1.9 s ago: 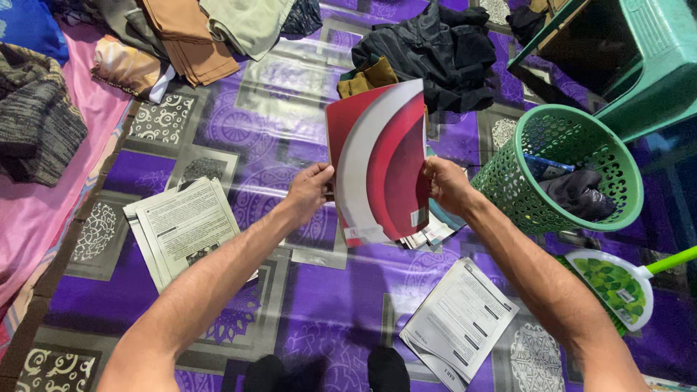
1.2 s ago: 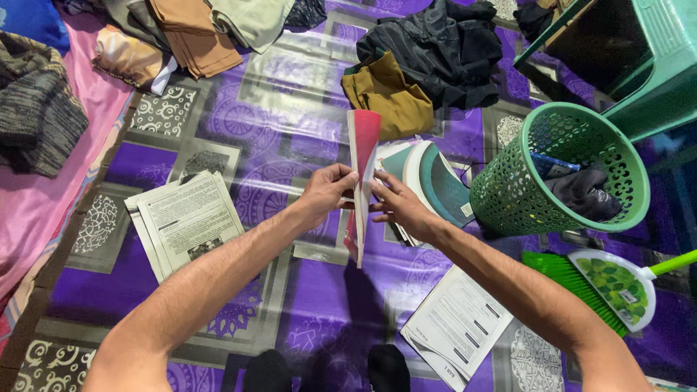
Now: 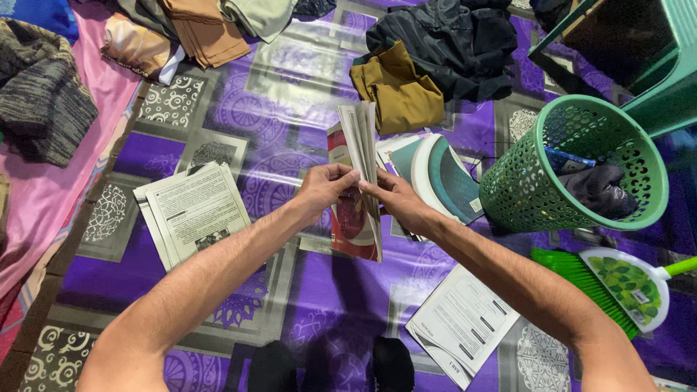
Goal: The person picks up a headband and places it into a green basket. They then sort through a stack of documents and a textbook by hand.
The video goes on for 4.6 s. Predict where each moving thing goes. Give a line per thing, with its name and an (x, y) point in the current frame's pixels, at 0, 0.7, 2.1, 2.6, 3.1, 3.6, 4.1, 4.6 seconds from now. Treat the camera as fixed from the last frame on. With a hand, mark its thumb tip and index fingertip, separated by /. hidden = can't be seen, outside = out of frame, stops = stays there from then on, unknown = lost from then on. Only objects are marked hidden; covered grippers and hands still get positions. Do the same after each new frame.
red and white math textbook: (357, 183) (356, 188) (317, 203) (301, 203) (299, 205) (301, 201) (328, 203) (331, 210)
left hand: (356, 173)/(357, 178) (340, 176)/(342, 180) (246, 196)/(247, 198) (234, 190)/(236, 191) (239, 185)/(242, 189) (255, 174)/(256, 179) (310, 191)/(310, 198) (341, 199)/(338, 205)
right hand: (363, 184)/(356, 170) (371, 178)/(358, 177) (383, 191)/(377, 201) (365, 189)/(360, 196) (365, 191)/(361, 200) (358, 192)/(354, 201) (359, 193)/(351, 195) (362, 193)/(353, 205)

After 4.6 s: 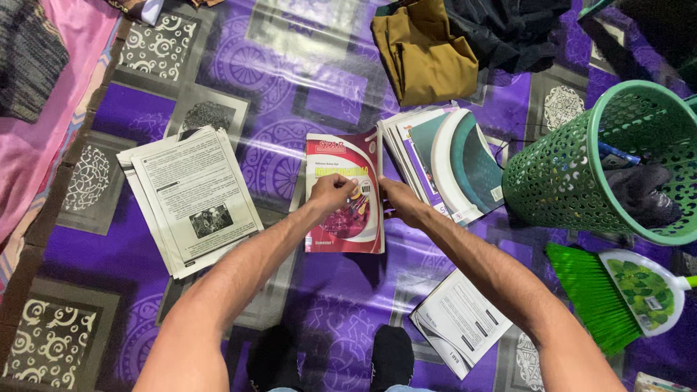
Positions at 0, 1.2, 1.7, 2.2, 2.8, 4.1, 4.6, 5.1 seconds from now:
red and white math textbook: (344, 193) (351, 181) (342, 144) (335, 80) hidden hidden hidden hidden
left hand: (356, 182)/(351, 187) (311, 181)/(309, 176) (292, 145)/(289, 141) (245, 78)/(243, 74) outside unknown
right hand: (380, 178)/(369, 189) (375, 173)/(370, 173) (376, 136)/(371, 134) (413, 50)/(402, 56) unknown

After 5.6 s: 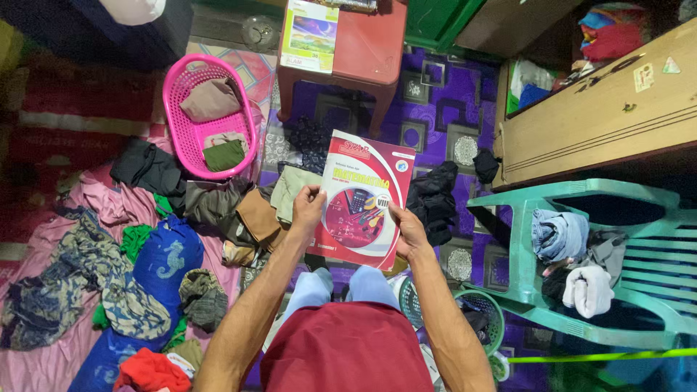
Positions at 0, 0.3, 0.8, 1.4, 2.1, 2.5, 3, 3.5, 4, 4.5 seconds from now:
red and white math textbook: (360, 200) (350, 168) (333, 114) (337, 71) (323, 49) (319, 39) (315, 34) (314, 33) (314, 33) (308, 34)
left hand: (324, 192)/(324, 189) (314, 162)/(314, 161) (299, 117)/(299, 117) (308, 79)/(308, 80) (301, 53)/(299, 53) (296, 46)/(293, 45) (296, 52)/(288, 42) (295, 54)/(287, 38) (298, 53)/(284, 37) (292, 62)/(277, 48)
right hand: (391, 204)/(383, 201) (380, 171)/(370, 170) (363, 117)/(356, 117) (362, 72)/(357, 76) (344, 59)/(342, 61) (336, 53)/(335, 56) (335, 55)/(337, 49) (330, 59)/(339, 43) (332, 60)/(347, 49) (344, 82)/(358, 71)

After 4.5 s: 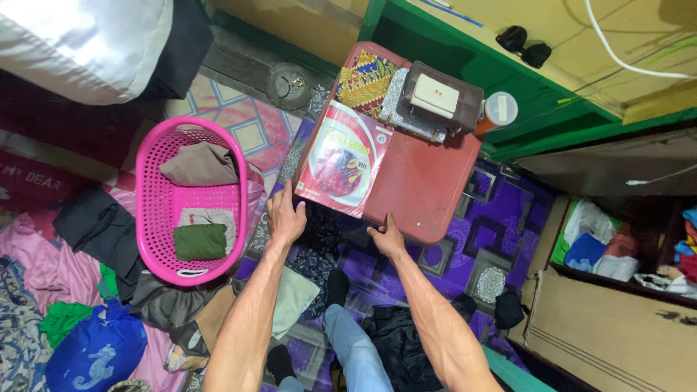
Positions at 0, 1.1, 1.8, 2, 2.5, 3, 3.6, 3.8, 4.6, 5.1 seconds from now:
left hand: (303, 204)/(287, 180) (274, 384)/(262, 353) outside outside outside outside outside outside outside outside
right hand: (369, 230)/(393, 213) (363, 388)/(389, 362) outside outside outside outside outside outside outside outside

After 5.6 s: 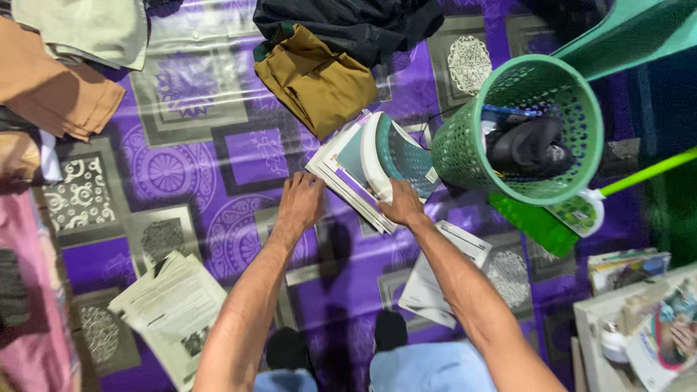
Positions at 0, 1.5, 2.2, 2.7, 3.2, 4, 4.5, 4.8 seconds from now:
teal and white civics textbook: (390, 159) (371, 167) (374, 142) (384, 135) (397, 139) (399, 131) (385, 124) (381, 134)
left hand: (318, 194)/(320, 182) (318, 195)/(317, 176) (310, 217)/(299, 213) (322, 177)/(311, 181) (326, 166)/(322, 166) (335, 162)/(338, 167) (330, 159)/(324, 148) (361, 181)/(354, 155)
right hand: (379, 205)/(392, 178) (376, 178)/(379, 172) (411, 132)/(406, 136) (427, 129)/(410, 134) (431, 132)/(412, 139) (450, 132)/(420, 133) (449, 125)/(444, 126) (426, 137)/(425, 138)

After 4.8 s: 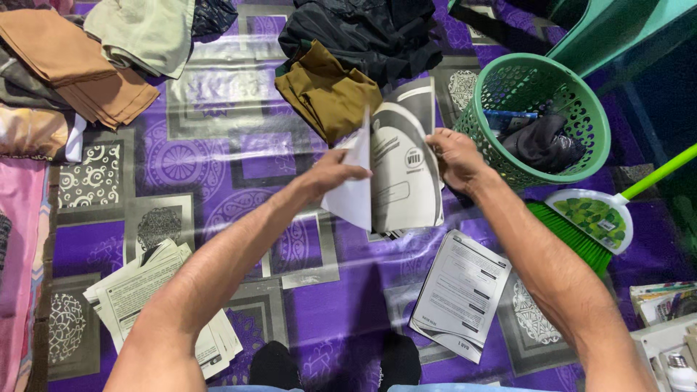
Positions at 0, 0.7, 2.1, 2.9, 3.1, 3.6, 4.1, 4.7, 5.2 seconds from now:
teal and white civics textbook: (387, 161) (379, 172) (333, 110) (355, 138) (361, 153) (344, 148) (341, 153) (337, 156) (294, 184)
left hand: (366, 176)/(360, 159) (407, 199)/(387, 183) (284, 117)/(290, 120) (310, 137)/(291, 130) (334, 141)/(329, 139) (342, 143)/(352, 140) (337, 146)/(348, 145) (332, 146)/(343, 156) (251, 170)/(259, 177)
right hand: (427, 137)/(427, 138) (395, 149)/(392, 150) (386, 112)/(380, 110) (369, 129)/(365, 129) (365, 136)/(364, 137) (349, 154)/(347, 149) (347, 157)/(346, 141) (341, 160)/(342, 146) (324, 171)/(310, 162)

